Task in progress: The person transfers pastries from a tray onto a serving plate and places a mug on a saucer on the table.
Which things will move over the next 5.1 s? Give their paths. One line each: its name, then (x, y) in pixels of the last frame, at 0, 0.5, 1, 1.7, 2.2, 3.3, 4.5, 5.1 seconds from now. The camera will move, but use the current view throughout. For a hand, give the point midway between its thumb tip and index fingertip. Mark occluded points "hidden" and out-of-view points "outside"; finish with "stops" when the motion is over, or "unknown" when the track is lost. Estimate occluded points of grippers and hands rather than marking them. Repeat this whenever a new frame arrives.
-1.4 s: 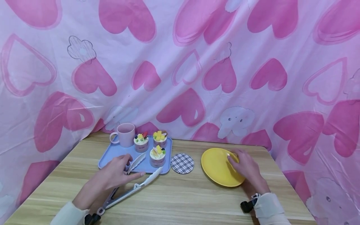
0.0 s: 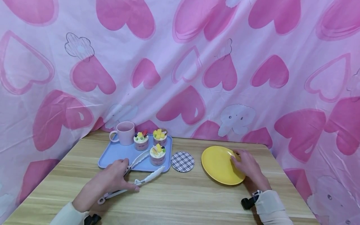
metal tongs with white tips: (134, 176) (134, 171) (135, 169) (136, 164) (136, 164) (138, 161) (148, 158) (156, 156)
cream cupcake with fruit and blueberry: (157, 155) (157, 155) (157, 155) (157, 155) (158, 154) (160, 151) (169, 148) (177, 147)
left hand: (133, 181) (134, 174) (134, 171) (137, 167) (137, 168) (139, 165) (149, 159) (157, 159)

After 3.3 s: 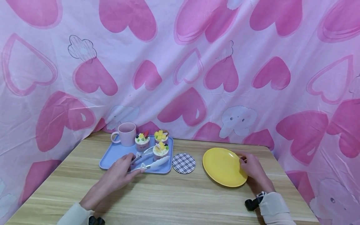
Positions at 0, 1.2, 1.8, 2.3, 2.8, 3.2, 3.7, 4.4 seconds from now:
metal tongs with white tips: (139, 162) (150, 159) (158, 158) (164, 158) (168, 157) (171, 158) (175, 158) (180, 158)
cream cupcake with fruit and blueberry: (161, 153) (170, 149) (179, 148) (184, 149) (188, 148) (191, 149) (195, 150) (200, 150)
left hand: (140, 166) (150, 160) (158, 160) (164, 161) (168, 161) (171, 162) (176, 161) (180, 159)

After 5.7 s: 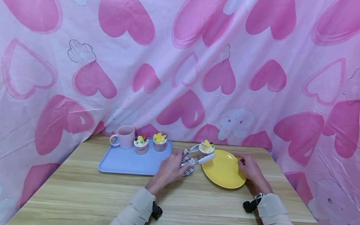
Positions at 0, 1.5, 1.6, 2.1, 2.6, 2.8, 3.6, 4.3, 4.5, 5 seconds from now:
metal tongs with white tips: (188, 158) (203, 159) (203, 159) (207, 161) (206, 161) (204, 161) (194, 156) (185, 152) (182, 152) (175, 153)
cream cupcake with fruit and blueberry: (206, 150) (220, 155) (220, 155) (224, 157) stops
left hand: (189, 161) (204, 163) (205, 163) (208, 162) (206, 163) (204, 163) (195, 161) (187, 157) (184, 156) (176, 157)

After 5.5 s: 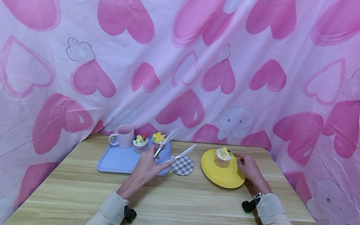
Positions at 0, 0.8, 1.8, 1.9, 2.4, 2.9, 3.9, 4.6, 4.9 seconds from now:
metal tongs with white tips: (165, 153) (152, 149) (152, 148) (152, 148) (152, 149) (151, 151) (151, 152) (152, 152) (154, 152)
cupcake topped with yellow mango chunks: (159, 139) (159, 139) (159, 139) (159, 139) (159, 139) (161, 141) (161, 141) (163, 141) (166, 142)
left hand: (167, 157) (153, 154) (151, 152) (151, 152) (151, 151) (149, 153) (149, 154) (151, 152) (153, 156)

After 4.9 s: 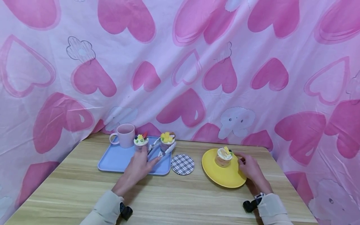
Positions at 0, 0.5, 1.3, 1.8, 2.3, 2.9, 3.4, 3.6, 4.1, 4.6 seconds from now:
metal tongs with white tips: (155, 152) (163, 156) (172, 158) (178, 159) (185, 159) (191, 160) (194, 163) (196, 166) (201, 171) (190, 169)
cupcake topped with yellow mango chunks: (167, 141) (177, 145) (186, 148) (194, 150) (200, 151) (207, 154) (211, 157) (214, 161) (221, 167) (222, 168)
left hand: (154, 155) (163, 162) (171, 165) (178, 164) (184, 164) (190, 167) (194, 170) (196, 173) (199, 179) (189, 174)

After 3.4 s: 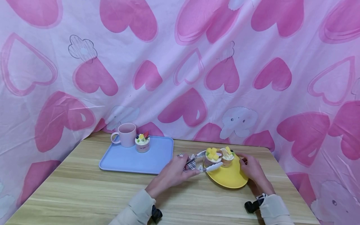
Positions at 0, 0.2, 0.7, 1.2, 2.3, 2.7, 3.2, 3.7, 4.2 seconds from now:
metal tongs with white tips: (196, 163) (198, 166) (202, 171) (192, 170) (193, 165) (188, 161) (178, 155) (167, 150) (162, 151)
cupcake topped with yellow mango chunks: (213, 157) (216, 161) (223, 167) (224, 168) (231, 171) stops
left hand: (196, 170) (198, 173) (201, 179) (191, 174) (192, 169) (190, 164) (179, 160) (168, 153) (163, 153)

